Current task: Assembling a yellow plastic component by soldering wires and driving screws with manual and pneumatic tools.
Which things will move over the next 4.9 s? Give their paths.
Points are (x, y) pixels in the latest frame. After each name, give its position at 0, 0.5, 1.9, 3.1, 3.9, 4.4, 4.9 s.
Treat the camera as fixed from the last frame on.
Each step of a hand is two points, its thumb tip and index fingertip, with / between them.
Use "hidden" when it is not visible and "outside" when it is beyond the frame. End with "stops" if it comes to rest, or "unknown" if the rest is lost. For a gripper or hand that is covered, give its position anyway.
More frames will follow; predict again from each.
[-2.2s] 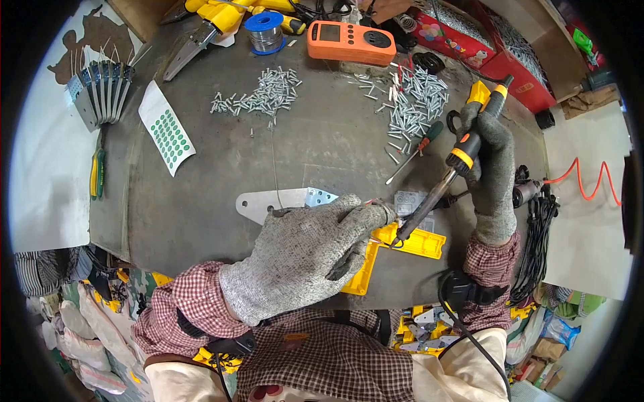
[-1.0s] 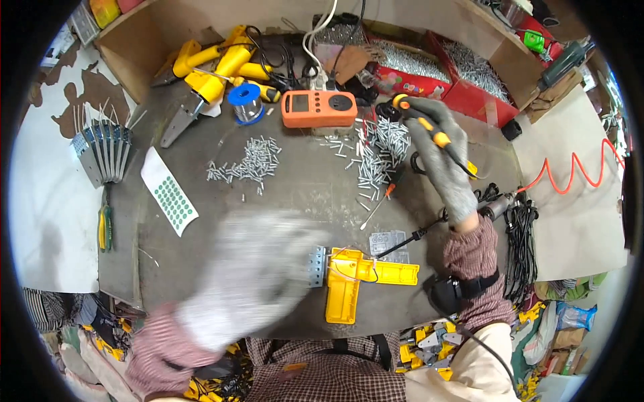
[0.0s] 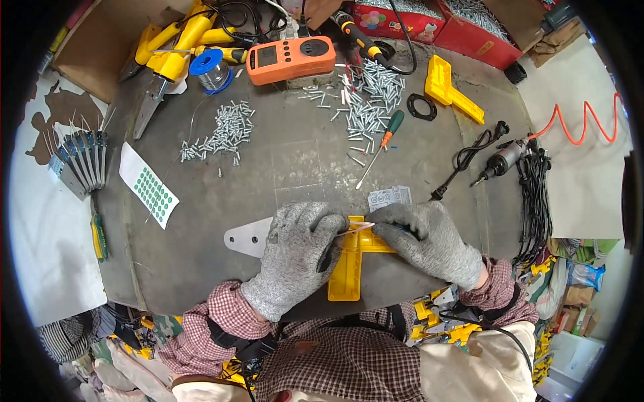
yellow housing with metal heating plate: (350, 242) (353, 231) (316, 227) (296, 214) (319, 226) (316, 224) (324, 222)
black power cord with plug: (462, 161) (465, 157) (433, 181) (470, 155) (463, 169) (464, 171) (450, 180)
green and orange screwdriver: (385, 140) (385, 140) (376, 136) (322, 103) stops
left hand: (334, 243)/(339, 225) (332, 263)/(347, 245) (317, 269)/(320, 240) (424, 212)/(425, 156) (318, 247)/(314, 230) (318, 262)/(326, 242) (323, 243)/(319, 204)
right hand: (378, 234)/(373, 221) (362, 200)/(369, 193) (400, 129)/(395, 116) (357, 230)/(345, 193) (411, 224)/(403, 204) (413, 223)/(403, 200) (352, 231)/(336, 205)

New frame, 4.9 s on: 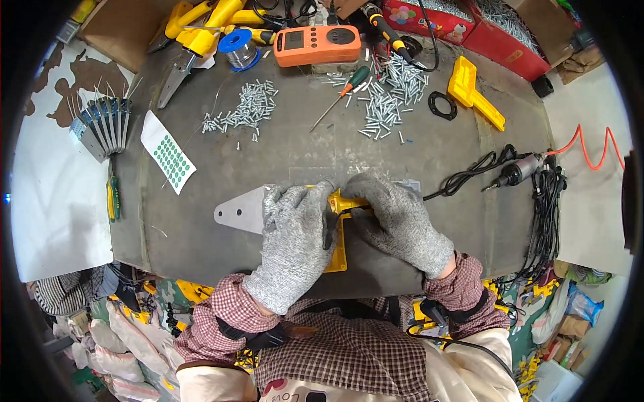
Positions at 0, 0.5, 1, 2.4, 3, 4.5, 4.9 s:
black and orange soldering iron: (390, 35) (390, 35) (390, 35) (418, 218) (464, 215) (389, 36) (389, 36)
yellow housing with metal heating plate: (333, 206) (324, 203) (320, 209) (330, 210) (328, 211) (320, 210) (314, 216)
left hand: (329, 226)/(330, 187) (323, 235)/(327, 202) (323, 258)/(337, 238) (338, 276)/(347, 246) (323, 279)/(332, 251) (322, 249)/(316, 228) (307, 253)/(315, 239)
right hand: (359, 219)/(347, 190) (356, 220)/(345, 194) (383, 82)/(400, 55) (425, 222)/(433, 206) (474, 208)/(475, 194) (400, 193)/(391, 171) (327, 213)/(309, 201)

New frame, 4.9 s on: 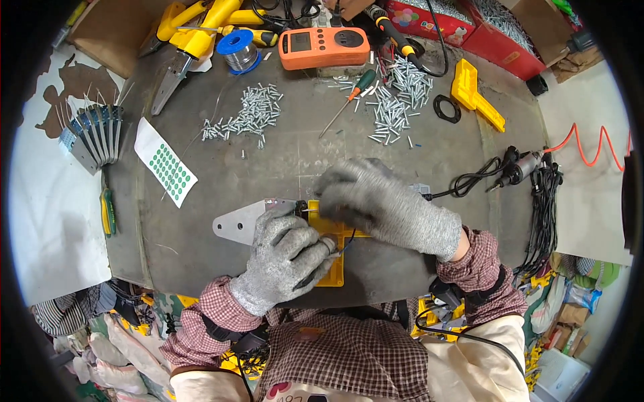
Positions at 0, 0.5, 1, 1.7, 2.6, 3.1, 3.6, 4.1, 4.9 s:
yellow housing with metal heating plate: (324, 223) (325, 219) (328, 224) (328, 219) (338, 212) (338, 211) (298, 199) stops
green and orange screwdriver: (353, 95) (353, 95) (353, 95) (346, 86) (396, 229) (386, 239) hidden hidden (351, 98)
left hand: (320, 262)/(329, 248) (318, 261)/(324, 242) (321, 240)/(323, 237) (324, 231)/(325, 218) (341, 265)/(340, 238) (345, 264)/(339, 239) (447, 231)/(475, 171) (467, 253)/(496, 189) (365, 266)/(365, 208)
right hand: (341, 220)/(322, 209) (344, 175)/(340, 169) (368, 172)/(355, 162) (378, 101)/(372, 81) (368, 242)/(377, 221) (355, 242)/(366, 234) (365, 233)/(364, 195) (347, 244)/(339, 197) (431, 211)/(425, 193)

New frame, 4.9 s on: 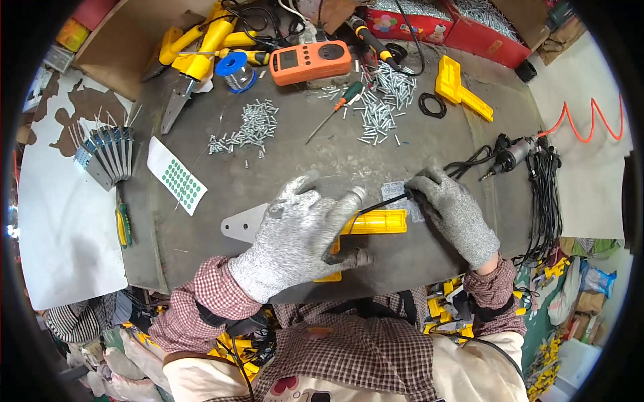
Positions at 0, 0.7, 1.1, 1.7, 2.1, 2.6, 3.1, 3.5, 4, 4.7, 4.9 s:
yellow housing with metal heating plate: (344, 225) (322, 221) (323, 225) (326, 221) (321, 221) (307, 231) (306, 225) (301, 221) (306, 229) stops
yellow plastic housing cover: (458, 90) (458, 90) (458, 90) (455, 80) (496, 189) (335, 236) (331, 227) (326, 221) (331, 229) stops
black power cord with plug: (461, 168) (452, 180) (444, 185) stops
left hand: (360, 258)/(355, 204) (328, 259)/(343, 234) (360, 293)/(340, 246) (363, 288)/(347, 248) (361, 296)/(336, 245) (343, 309)/(339, 268) (332, 285)/(345, 252) (342, 280)/(348, 238) (280, 177)/(243, 150) (236, 145)/(235, 133) (247, 160)/(248, 148)
right hand: (423, 203)/(415, 187) (408, 223)/(398, 207) (356, 232)/(334, 215) (470, 102)/(467, 82) (455, 186)/(457, 160) (358, 231)/(346, 207) (359, 206)/(361, 194) (366, 191)/(371, 182) (331, 165)/(329, 143) (257, 120)/(259, 115) (252, 113)/(256, 105)

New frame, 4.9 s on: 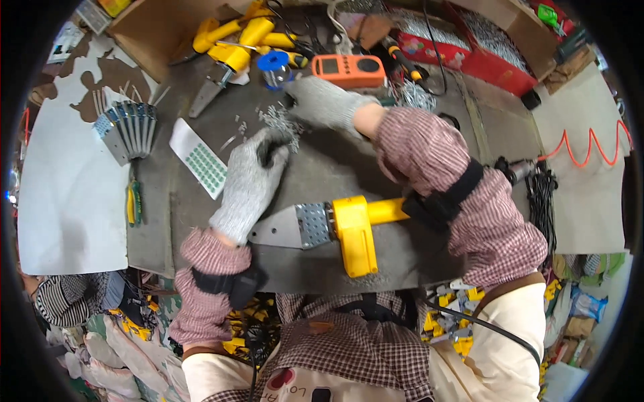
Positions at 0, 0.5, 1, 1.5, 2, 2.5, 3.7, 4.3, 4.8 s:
yellow housing with metal heating plate: (333, 221) (345, 213) (334, 216) (333, 217) (332, 219) (338, 224) (308, 216) (323, 225) (331, 230)
yellow plastic housing cover: (356, 223) (368, 218) (356, 216) (355, 219) (354, 218) (360, 225) (354, 268) (349, 226) (355, 228)
left hand: (283, 152)/(285, 140) (351, 280)/(368, 266) (335, 283)/(354, 270) (340, 280)/(350, 269) (334, 292)/(349, 277) (285, 142)/(282, 134) (399, 225)/(417, 205) (318, 136)/(326, 119) (350, 202)/(357, 197)
right hand: (289, 110)/(292, 104) (303, 108)/(302, 104) (381, 279)/(379, 269) (373, 279)/(383, 264) (372, 277)/(377, 265) (301, 128)/(294, 120) (412, 229)/(411, 217) (409, 229)/(414, 216) (409, 226)/(413, 212)

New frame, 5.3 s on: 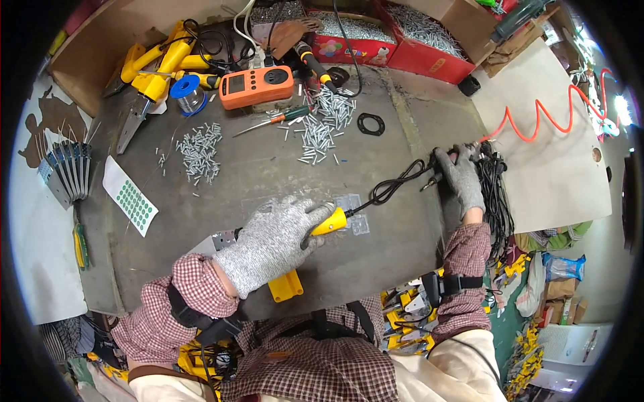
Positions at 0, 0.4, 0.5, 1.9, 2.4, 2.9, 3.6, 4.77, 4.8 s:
yellow housing with metal heating plate: (229, 238) (236, 227) (250, 227) (253, 248) (248, 247) (272, 225) (250, 233) (226, 274) (224, 270)
yellow plastic housing cover: (289, 277) (293, 262) (303, 264) (344, 225) (338, 222) (323, 272) (308, 275) (315, 248) (318, 247)
silver pneumatic screwdriver: (455, 163) (448, 141) (462, 153) (404, 189) (364, 198) (244, 391) (344, 357) (472, 183) (472, 183)
left hand: (321, 245)/(326, 207) (323, 236)/(326, 202) (334, 236)/(338, 204) (333, 240)/(327, 208) (325, 238)/(317, 210) (336, 227)/(332, 212) (323, 229)/(309, 202) (310, 271)/(305, 241) (318, 266)/(312, 238)
right hand: (440, 154)/(460, 148) (445, 142)/(462, 133) (467, 151)/(466, 144) (419, 228)/(399, 161) (368, 232)/(344, 223) outside/(230, 359) (378, 390)/(324, 357) (447, 170)/(447, 155) (440, 165)/(435, 147)

